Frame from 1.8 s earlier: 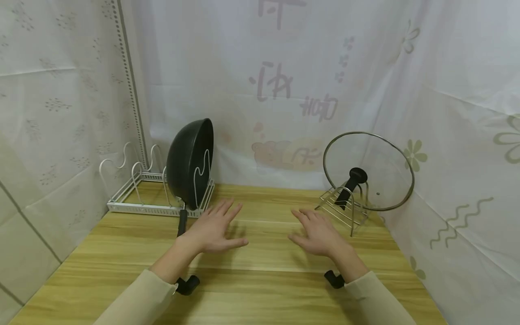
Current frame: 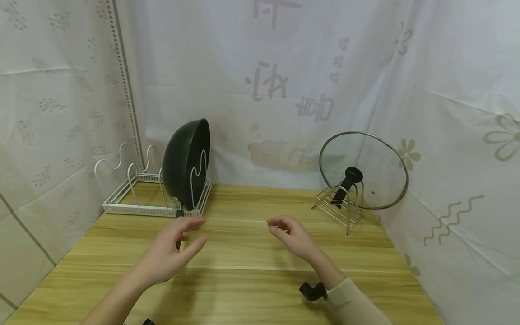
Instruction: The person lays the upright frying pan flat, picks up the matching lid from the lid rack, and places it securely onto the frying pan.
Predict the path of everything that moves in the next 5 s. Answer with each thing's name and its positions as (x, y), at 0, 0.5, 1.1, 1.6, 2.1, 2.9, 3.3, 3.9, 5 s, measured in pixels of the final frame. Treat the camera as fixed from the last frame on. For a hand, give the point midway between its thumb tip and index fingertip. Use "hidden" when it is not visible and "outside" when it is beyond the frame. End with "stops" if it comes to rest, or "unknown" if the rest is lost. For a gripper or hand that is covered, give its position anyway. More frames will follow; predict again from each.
left hand: (199, 231) (183, 236) (166, 239) (163, 241) (170, 245) (174, 250) (179, 253) stops
right hand: (262, 226) (251, 220) (235, 221) (224, 220) (214, 218) (199, 216) (191, 215) (176, 218) (164, 210)

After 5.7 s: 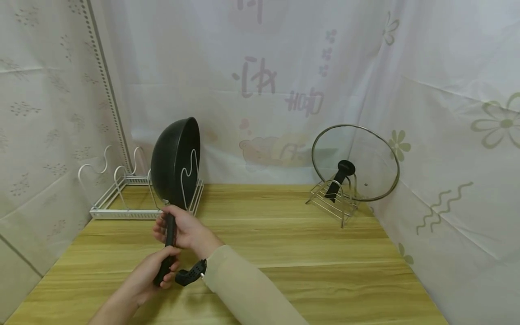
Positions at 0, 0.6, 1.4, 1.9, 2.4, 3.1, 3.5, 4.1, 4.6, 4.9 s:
black frying pan: (175, 165) (176, 166) (177, 165) (177, 165) (177, 165) (178, 163) (178, 160) (176, 157) (175, 152) (173, 149)
left hand: (170, 257) (169, 257) (167, 258) (167, 258) (167, 258) (165, 258) (166, 257) (163, 256) (161, 253) (159, 252)

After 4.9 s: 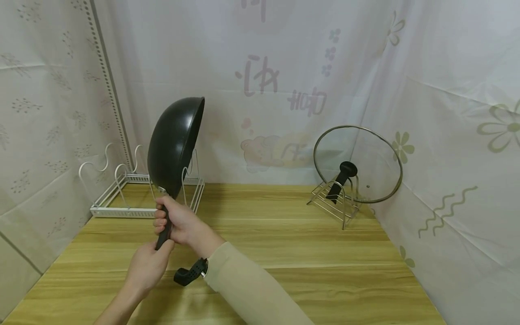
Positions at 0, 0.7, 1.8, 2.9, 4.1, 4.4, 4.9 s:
black frying pan: (175, 148) (173, 142) (171, 131) (179, 123) (197, 121) (204, 124) (215, 127)
left hand: (160, 252) (158, 250) (155, 247) (160, 243) (168, 247) (168, 247) (174, 244)
right hand: (149, 205) (146, 201) (144, 195) (149, 191) (164, 189) (171, 190) (181, 187)

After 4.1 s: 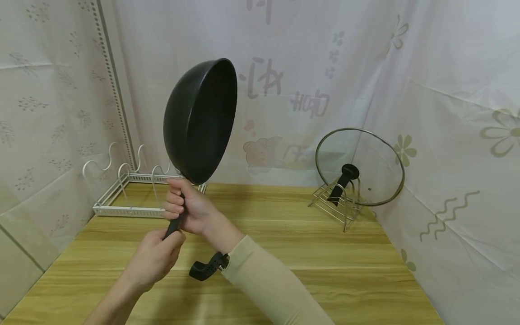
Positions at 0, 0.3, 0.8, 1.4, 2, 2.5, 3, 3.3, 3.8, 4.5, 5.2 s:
black frying pan: (201, 122) (208, 124) (219, 128) (232, 137) (241, 146) (248, 150) (251, 153) (253, 156) (258, 160) (259, 166) (263, 172)
left hand: (169, 246) (170, 247) (176, 243) (182, 239) (186, 234) (191, 233) (193, 233) (196, 233) (201, 234) (205, 235) (210, 238)
right hand: (167, 189) (174, 190) (183, 187) (195, 186) (203, 187) (210, 187) (213, 188) (215, 190) (221, 192) (223, 195) (228, 200)

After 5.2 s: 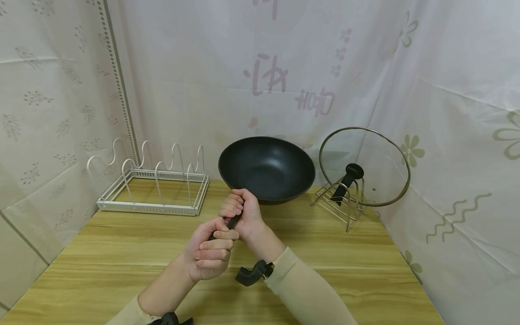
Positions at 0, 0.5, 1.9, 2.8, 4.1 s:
black frying pan: (266, 171) (267, 176) (267, 181) (268, 187) (269, 191)
left hand: (213, 235) (214, 238) (226, 246) (231, 251) (232, 255)
right hand: (231, 197) (231, 202) (238, 210) (241, 216) (241, 220)

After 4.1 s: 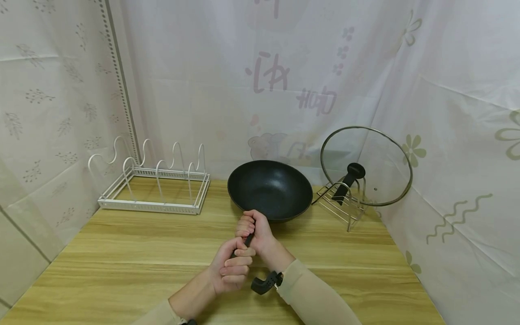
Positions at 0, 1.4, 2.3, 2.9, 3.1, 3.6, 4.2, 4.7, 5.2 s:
left hand: (233, 254) (234, 255) (241, 253) (244, 251) (243, 252) (231, 250) (210, 240) (218, 231) (238, 237)
right hand: (242, 219) (240, 221) (237, 222) (234, 223) (236, 225) (249, 229) (276, 232) (303, 210) (311, 193)

